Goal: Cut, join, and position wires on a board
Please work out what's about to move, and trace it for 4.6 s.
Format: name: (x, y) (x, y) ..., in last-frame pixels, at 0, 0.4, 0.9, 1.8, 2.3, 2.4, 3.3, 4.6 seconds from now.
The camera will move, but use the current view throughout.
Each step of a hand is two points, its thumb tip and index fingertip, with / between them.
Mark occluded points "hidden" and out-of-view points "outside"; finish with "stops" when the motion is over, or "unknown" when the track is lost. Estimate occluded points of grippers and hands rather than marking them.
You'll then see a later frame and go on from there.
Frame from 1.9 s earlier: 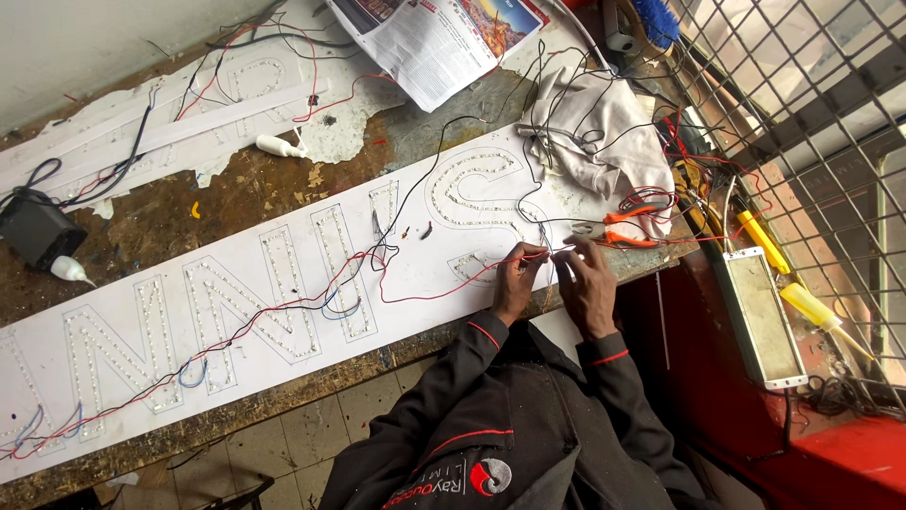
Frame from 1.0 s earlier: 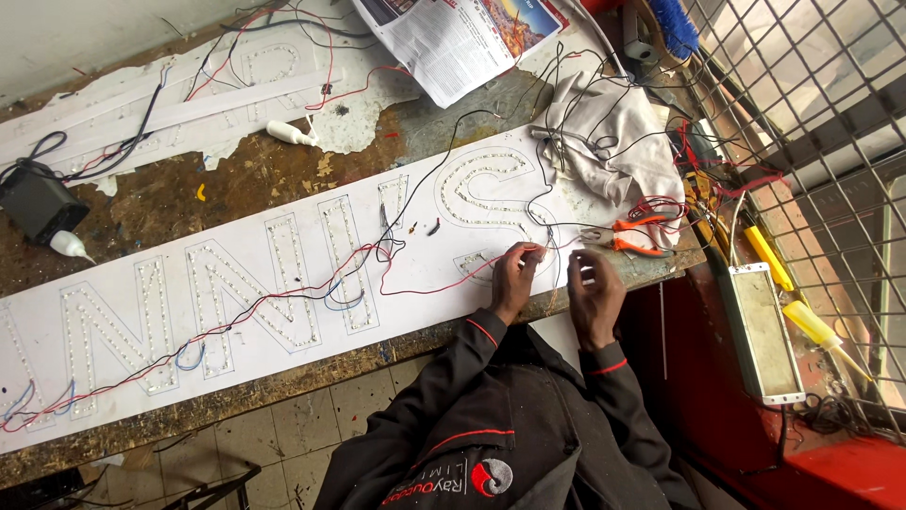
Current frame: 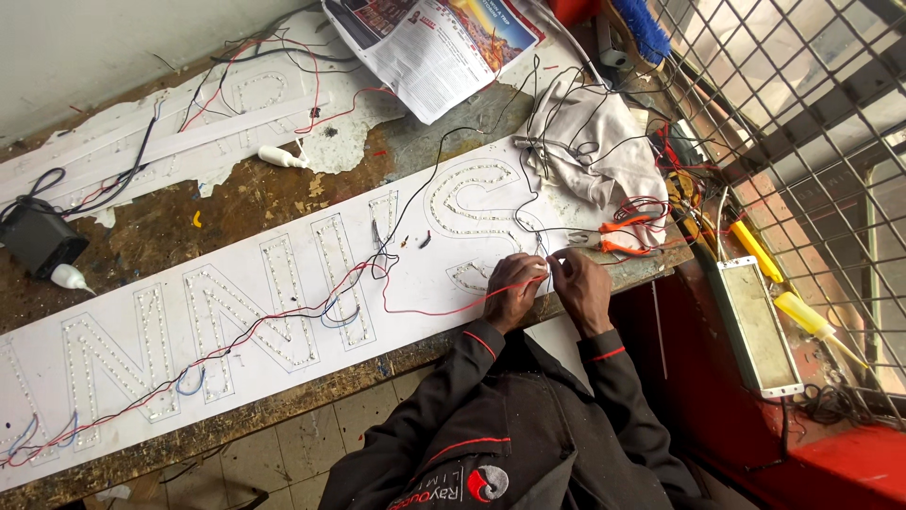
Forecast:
long red lead wire: (682, 242) (690, 229) (699, 211) (680, 233) (679, 214) (678, 215) (675, 251) (679, 244)
left hand: (547, 273)/(546, 275) (536, 255)/(532, 257) (545, 261)/(541, 261) (541, 267)/(537, 269) (541, 264)/(540, 264) (537, 263)/(537, 264) (542, 263)/(541, 268) (532, 257)/(532, 262)
right hand: (547, 258)/(554, 260) (573, 267)/(567, 262) (542, 270)/(547, 267) (566, 256)/(563, 248) (535, 271)/(546, 264) (536, 270)/(542, 269) (546, 254)/(547, 249) (539, 251)/(545, 254)

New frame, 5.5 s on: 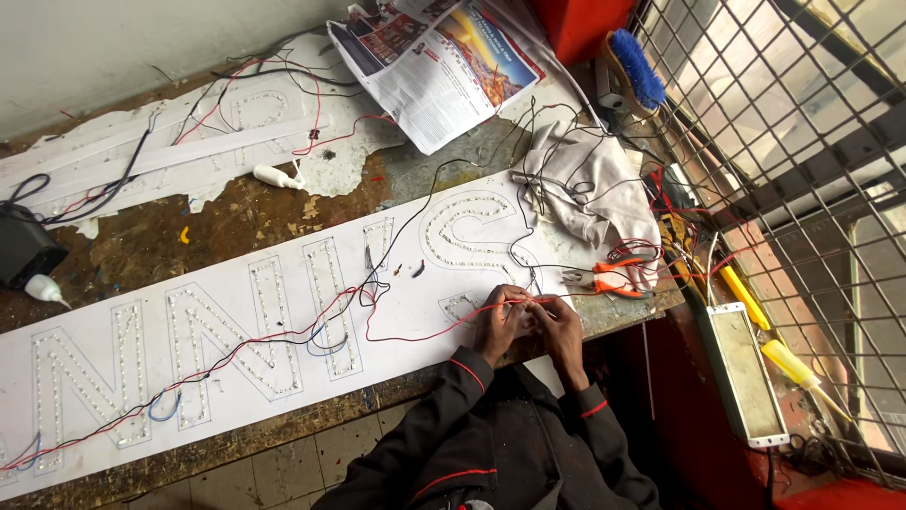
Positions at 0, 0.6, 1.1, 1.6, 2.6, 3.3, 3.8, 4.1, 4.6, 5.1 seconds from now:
long red lead wire: (677, 279) (672, 268) (669, 267) (670, 265) (672, 266) (669, 268) (677, 287) (666, 292) (663, 303) (661, 274)
right hand: (525, 303)/(528, 300) (530, 290)/(535, 289) (539, 289)/(540, 282) (531, 303)/(545, 277) (527, 293)/(526, 289) (523, 292)/(526, 295) (533, 290)/(532, 289) (523, 286)/(527, 288) (527, 289)/(525, 288) (523, 295)/(522, 288)

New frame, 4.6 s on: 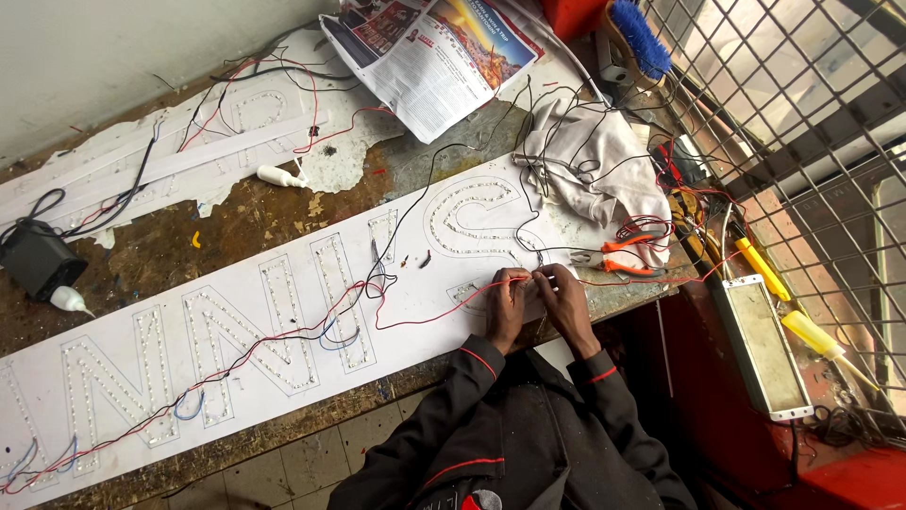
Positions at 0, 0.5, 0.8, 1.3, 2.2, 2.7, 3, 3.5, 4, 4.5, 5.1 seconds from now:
long red lead wire: (677, 279) (672, 250) (670, 251) (674, 251) (676, 256) (683, 232) (680, 234) (678, 243) (674, 228) stops

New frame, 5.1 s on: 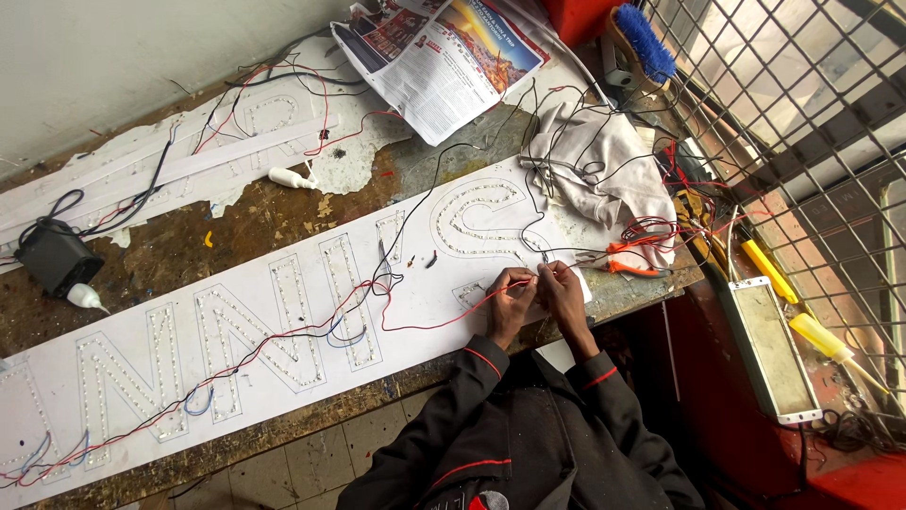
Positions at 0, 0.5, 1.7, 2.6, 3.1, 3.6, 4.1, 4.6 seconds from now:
red wire: (432, 327) (454, 325) (459, 330) (454, 336) (450, 336) (438, 352) stops
long red lead wire: (682, 234) (689, 265) (708, 231) (701, 221) (707, 251) (693, 286) stops
left hand: (534, 276)/(531, 278) (554, 320)/(540, 288) (535, 283)/(539, 291) (553, 300)/(548, 302) (529, 275)/(526, 273) (536, 269)/(533, 266) (512, 255)/(510, 254) (483, 190)/(477, 187)
right hand: (540, 264)/(539, 276) (571, 255)/(569, 259) (587, 240)/(572, 258) (593, 243)/(575, 260) (583, 248)/(575, 257) (529, 307)/(531, 319) (525, 288)/(521, 284) (540, 288)/(535, 283)

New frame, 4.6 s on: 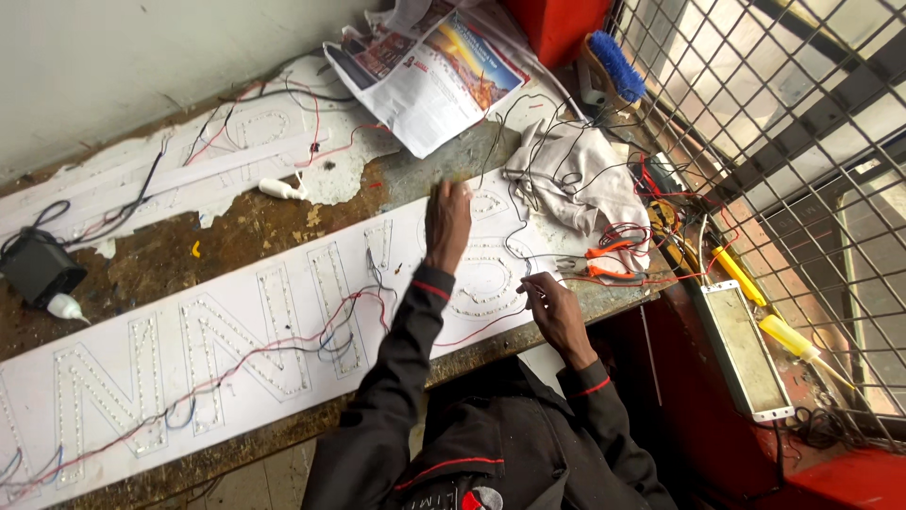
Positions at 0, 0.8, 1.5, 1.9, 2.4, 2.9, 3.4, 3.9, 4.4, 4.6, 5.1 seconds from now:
black wire: (412, 211) (448, 317) (448, 318) (449, 318) (445, 315) (446, 312) (448, 315) (447, 312) (447, 314) (446, 316) (453, 322)
long black lead wire: (559, 256) (543, 227) (541, 225) (548, 227) (544, 230) (542, 223) (529, 223) (528, 224) (545, 228) (546, 225) (519, 225)
left hand: (469, 194)/(464, 192) (521, 273)/(529, 268) (521, 274)/(528, 277) (523, 278)/(524, 280) (525, 280)/(522, 280) (520, 277)/(522, 277) (517, 270)/(523, 268) (515, 269)/(516, 270) (510, 277)/(514, 274) (511, 275)/(515, 274) (513, 271)/(519, 271)
right hand: (526, 286)/(520, 283) (533, 287)/(523, 280) (532, 274)/(529, 271) (531, 273)/(529, 268) (527, 272)/(529, 269) (517, 262)/(516, 254) (540, 269)/(539, 253) (524, 272)/(521, 274) (516, 263)/(516, 263) (516, 261)/(514, 259) (515, 270)/(518, 248)

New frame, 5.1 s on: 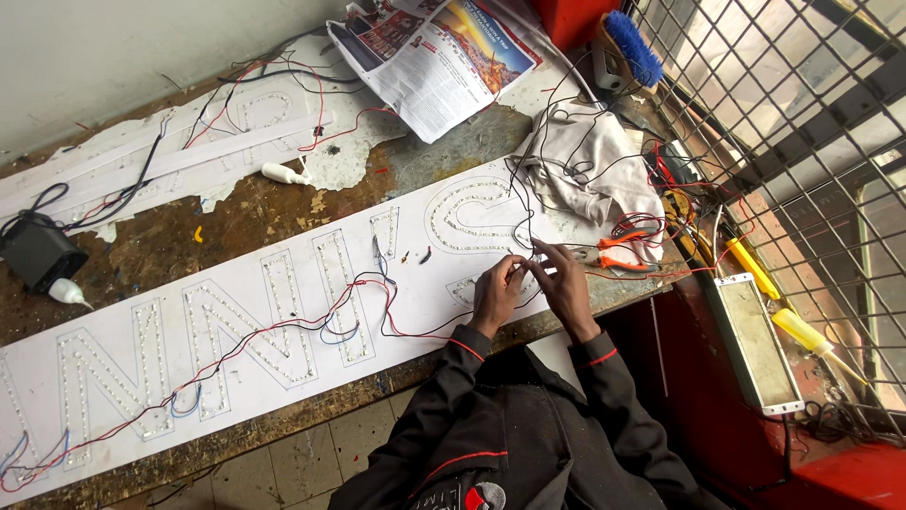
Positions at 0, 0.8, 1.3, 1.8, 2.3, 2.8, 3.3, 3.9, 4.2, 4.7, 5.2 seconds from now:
long black lead wire: (531, 215) (536, 220) (570, 224) (575, 225) (540, 223) (567, 227) (568, 218) (555, 221) (546, 223) (555, 220) (576, 216)
left hand: (524, 263)/(529, 263) (520, 261)/(526, 263) (527, 270)/(527, 266) (530, 269)/(531, 270) (530, 272)/(532, 274) (530, 275)/(532, 275) (538, 281)/(535, 280) (532, 266)/(542, 267) stops
right hand: (526, 263)/(530, 240) (532, 265)/(531, 267) (537, 258)/(534, 257) (539, 256)/(538, 252) (528, 283)/(527, 267) (541, 270)/(537, 270) (536, 265)/(541, 258) (534, 278)/(536, 256) (538, 268)/(541, 262) (539, 266)/(537, 265) (533, 254)/(530, 250)

